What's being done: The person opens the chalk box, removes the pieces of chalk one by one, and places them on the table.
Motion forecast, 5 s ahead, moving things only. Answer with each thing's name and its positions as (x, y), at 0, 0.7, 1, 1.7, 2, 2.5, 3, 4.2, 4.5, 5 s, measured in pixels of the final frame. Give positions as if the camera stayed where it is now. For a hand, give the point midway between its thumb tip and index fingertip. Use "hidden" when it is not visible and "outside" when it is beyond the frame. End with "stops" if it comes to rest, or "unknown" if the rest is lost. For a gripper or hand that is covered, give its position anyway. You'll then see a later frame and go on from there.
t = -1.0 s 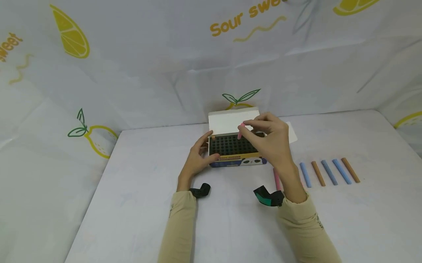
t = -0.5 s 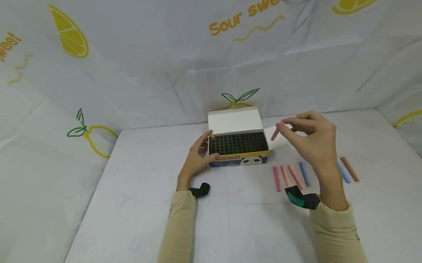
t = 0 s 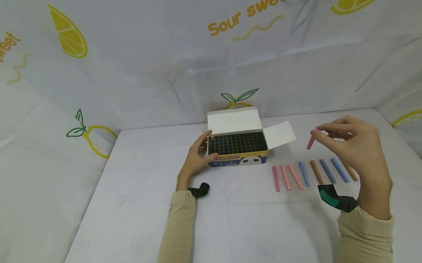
dark pink chalk stick: (312, 140) (371, 166) (362, 167) (361, 172) (361, 171) (361, 171) stops
right hand: (324, 134) (382, 155) (376, 157) (364, 158) (363, 159) (363, 158) (367, 152) (275, 113) (236, 121) (218, 134)

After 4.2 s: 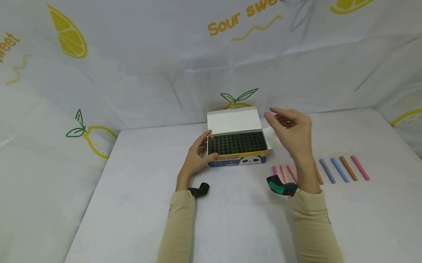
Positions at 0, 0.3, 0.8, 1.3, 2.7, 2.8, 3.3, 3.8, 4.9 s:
brown chalk stick: (212, 137) (212, 137) hidden hidden (212, 133) (213, 133) (220, 125) (252, 127) (348, 136)
right hand: (274, 113) (236, 120) (217, 134) (216, 137) (213, 131) (213, 131) (224, 119) (257, 120) (357, 122)

